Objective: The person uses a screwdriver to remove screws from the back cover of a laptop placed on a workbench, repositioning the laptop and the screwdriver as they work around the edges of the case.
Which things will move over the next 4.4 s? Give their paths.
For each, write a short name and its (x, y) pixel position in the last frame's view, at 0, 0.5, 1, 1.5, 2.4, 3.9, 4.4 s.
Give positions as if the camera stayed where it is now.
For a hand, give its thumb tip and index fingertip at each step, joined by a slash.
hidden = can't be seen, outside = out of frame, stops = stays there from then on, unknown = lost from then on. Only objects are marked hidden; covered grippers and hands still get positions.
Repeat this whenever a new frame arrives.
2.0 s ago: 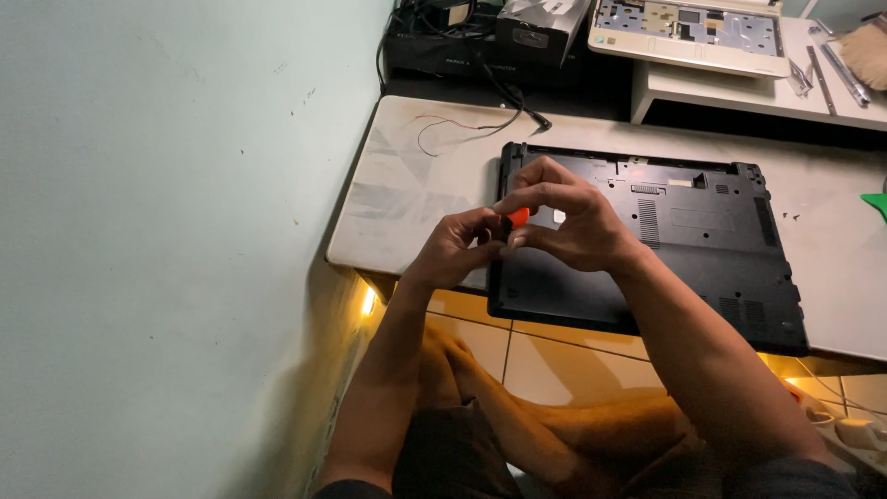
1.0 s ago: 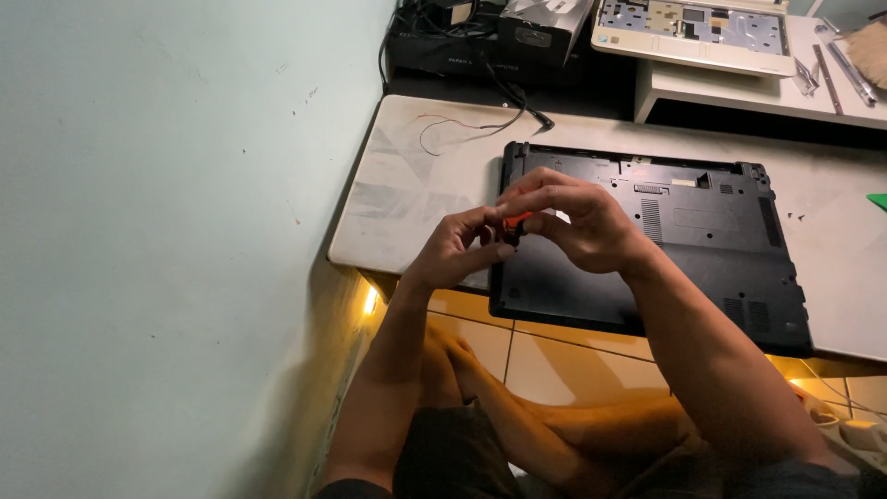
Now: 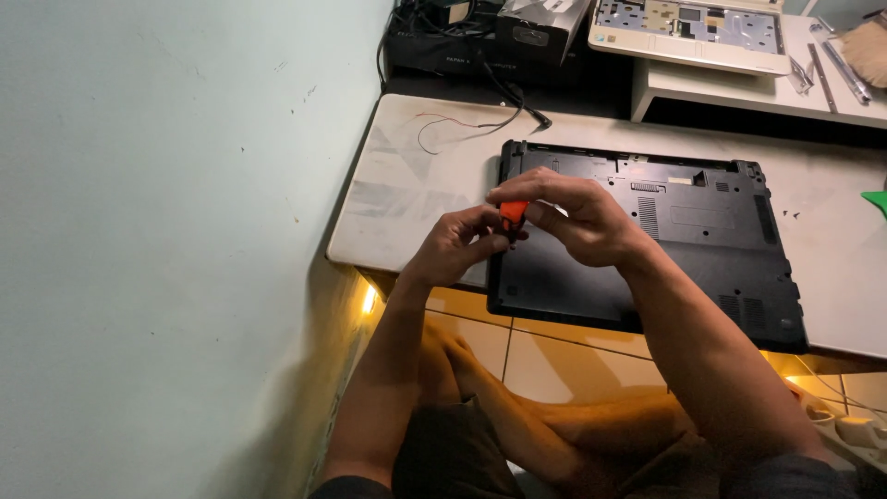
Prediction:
right hand: (523, 206)/(492, 194) (519, 213)/(497, 210) (518, 219)/(501, 212) (514, 225)/(502, 209) (513, 228)/(498, 206) (514, 222)/(491, 205) (505, 224)/(517, 214)

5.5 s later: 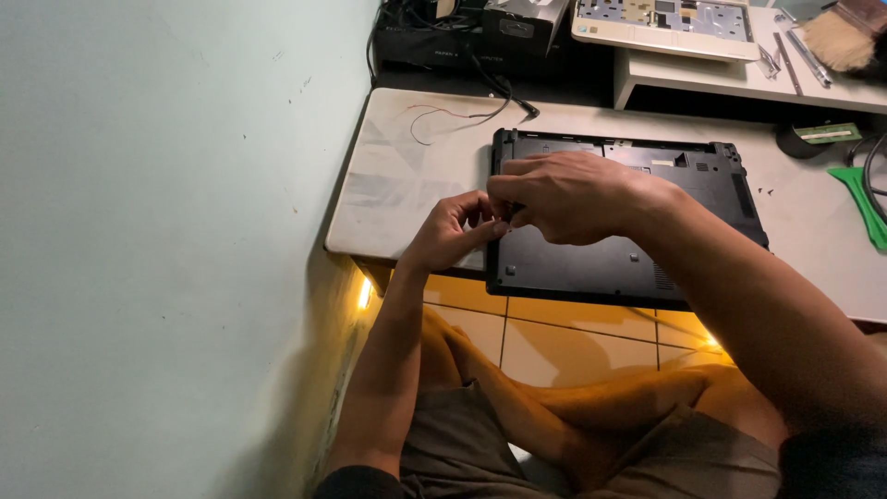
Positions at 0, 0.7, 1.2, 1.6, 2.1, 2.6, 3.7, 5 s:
orange and black screwdriver: (504, 209) (511, 202) (550, 179) (535, 202) (512, 211) (509, 218) (510, 217) (499, 226)
left hand: (507, 231)/(496, 228) (526, 313)/(501, 214) (518, 282)/(506, 208) (487, 240)/(496, 211) (488, 236)/(493, 212) (505, 247)/(505, 219) (499, 248)/(508, 242) (502, 271)/(494, 234)
right hand: (514, 221)/(509, 210) (510, 222)/(505, 200) (535, 195)/(539, 172) (523, 223)/(524, 202) (510, 240)/(510, 211) (504, 243)/(499, 190) (506, 238)/(492, 198) (495, 240)/(477, 200)

